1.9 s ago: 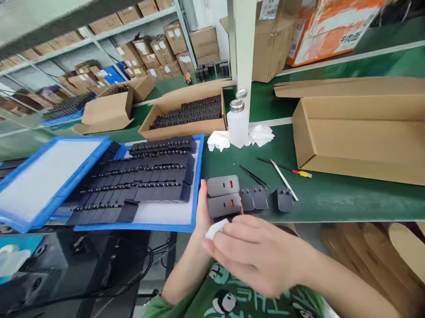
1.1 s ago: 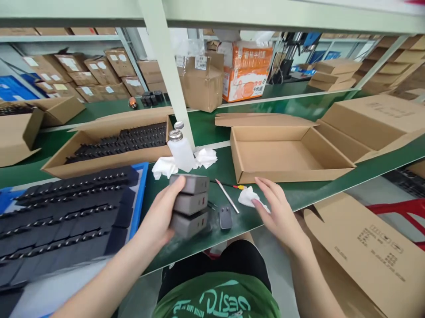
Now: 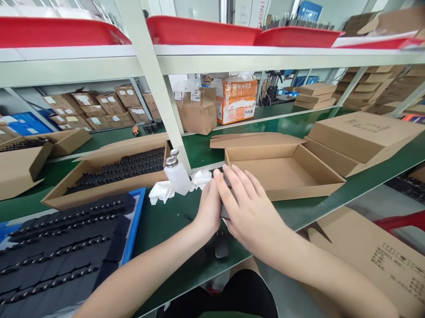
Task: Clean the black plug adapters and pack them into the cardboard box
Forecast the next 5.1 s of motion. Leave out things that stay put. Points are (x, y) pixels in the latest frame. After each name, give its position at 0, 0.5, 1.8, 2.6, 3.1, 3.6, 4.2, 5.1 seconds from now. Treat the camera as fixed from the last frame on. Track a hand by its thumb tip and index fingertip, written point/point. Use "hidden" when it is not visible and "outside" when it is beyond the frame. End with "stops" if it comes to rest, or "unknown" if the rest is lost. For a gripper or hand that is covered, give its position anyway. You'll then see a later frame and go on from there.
stack of three black plug adapters: (224, 208) (261, 157) (229, 164) stops
stack of three black plug adapters: (212, 246) (212, 246) (216, 246) (169, 256) (178, 268) (173, 278) (167, 288) (186, 295)
white wiping cloth: (249, 224) (249, 224) (249, 224) (249, 224) (242, 222) (182, 263) (190, 235) (190, 235)
black tweezers: (197, 222) (197, 222) (197, 222) (197, 222) (197, 222) (197, 222) (197, 222) (212, 262)
left hand: (214, 177)/(220, 182) (232, 180)/(227, 176) (215, 275)/(204, 228) (123, 231)/(162, 234) (135, 237)/(173, 238) unknown
right hand: (220, 210)/(205, 176) (249, 169)/(251, 141) (219, 256)/(205, 233) (227, 245)/(220, 229) (231, 230)/(231, 221) (201, 265)/(188, 278) (213, 221)/(207, 215) (201, 268)/(190, 259)

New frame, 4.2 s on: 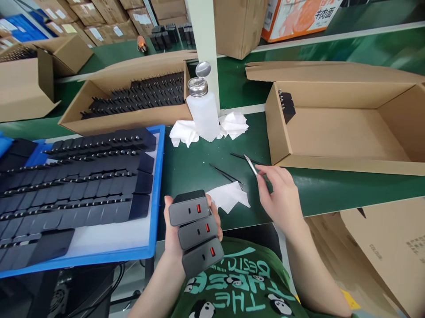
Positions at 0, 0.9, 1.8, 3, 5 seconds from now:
stack of three black plug adapters: (196, 231) (213, 239) (215, 242) (214, 236) (206, 222)
black tweezers: (226, 175) (282, 259) (289, 259) (293, 251) (303, 195)
left hand: (162, 200)/(201, 209) (176, 200)/(213, 214) (177, 206)/(212, 215) (179, 207)/(207, 204) (164, 189)/(201, 199)
right hand: (251, 181)/(244, 173) (254, 248)/(246, 243) (265, 240)/(252, 241) (265, 244)/(256, 240) (291, 206)/(304, 183)

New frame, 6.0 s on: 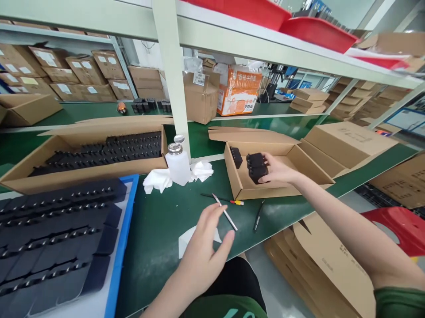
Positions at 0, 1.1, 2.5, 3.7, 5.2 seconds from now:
stack of three black plug adapters: (257, 167) hidden hidden (238, 171) (238, 171)
white wiping cloth: (193, 239) (193, 239) (193, 239) hidden (232, 240)
row of three black plug adapters: hidden (43, 289) (71, 279) (201, 218) (202, 243)
row of three black plug adapters: hidden outside (16, 300) (104, 295) (159, 259)
left hand: (221, 228)/(218, 209) outside outside/(18, 281) (109, 316)/(86, 289) (141, 293)/(138, 251)

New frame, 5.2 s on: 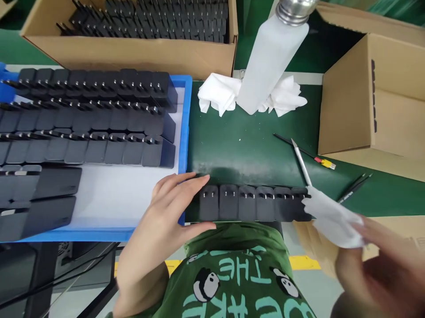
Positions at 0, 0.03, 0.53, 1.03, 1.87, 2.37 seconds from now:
white wiping cloth: (332, 218) (323, 215) (226, 206) (263, 219) (381, 259) (247, 217)
left hand: (207, 222)/(203, 184) (206, 221)/(203, 185) (197, 210)/(204, 188) (205, 218)/(204, 186) stops
right hand: (327, 235)/(327, 225) (315, 234)/(313, 225) (205, 242)/(200, 238) unknown

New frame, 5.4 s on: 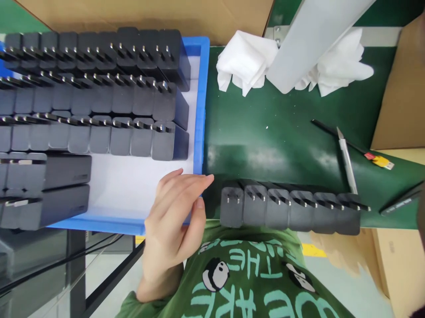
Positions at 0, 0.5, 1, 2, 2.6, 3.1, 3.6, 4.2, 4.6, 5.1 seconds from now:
white wiping cloth: hidden hidden (257, 196) hidden (255, 203) (237, 212) (252, 215) (254, 213) (241, 210) (253, 211)
row of three black plug adapters: (255, 206) (255, 206) (255, 206) (254, 201) (253, 201) (255, 198) stops
left hand: (187, 203)/(207, 186) (232, 237)/(228, 188) (219, 212)/(226, 178) (212, 209)/(223, 176) (212, 207)/(225, 175) (200, 206)/(225, 176) (203, 207)/(224, 178) (205, 208)/(226, 181) (206, 206)/(225, 182) (211, 207)/(227, 183)

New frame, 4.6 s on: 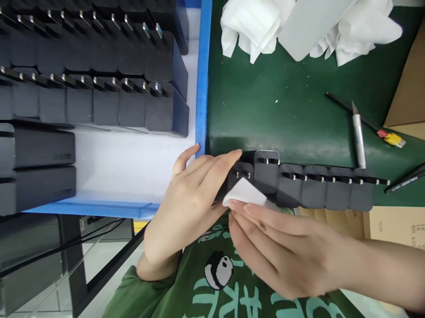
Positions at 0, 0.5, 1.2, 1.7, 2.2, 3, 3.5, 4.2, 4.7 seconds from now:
white wiping cloth: (244, 193) (258, 193) (306, 112) stops
black tweezers: (407, 178) (407, 178) (407, 178) (422, 172) outside (394, 192) (325, 231) stops
left hand: (209, 187)/(233, 159) (216, 188)/(234, 160) (232, 201)/(229, 159) (233, 198)/(233, 154) (242, 198)/(244, 145) (228, 198)/(232, 159) (222, 192)/(230, 159) stops
right hand: (239, 244)/(229, 226) (253, 256)/(235, 233) outside (374, 156)/(372, 142) (408, 183)/(414, 168) unknown

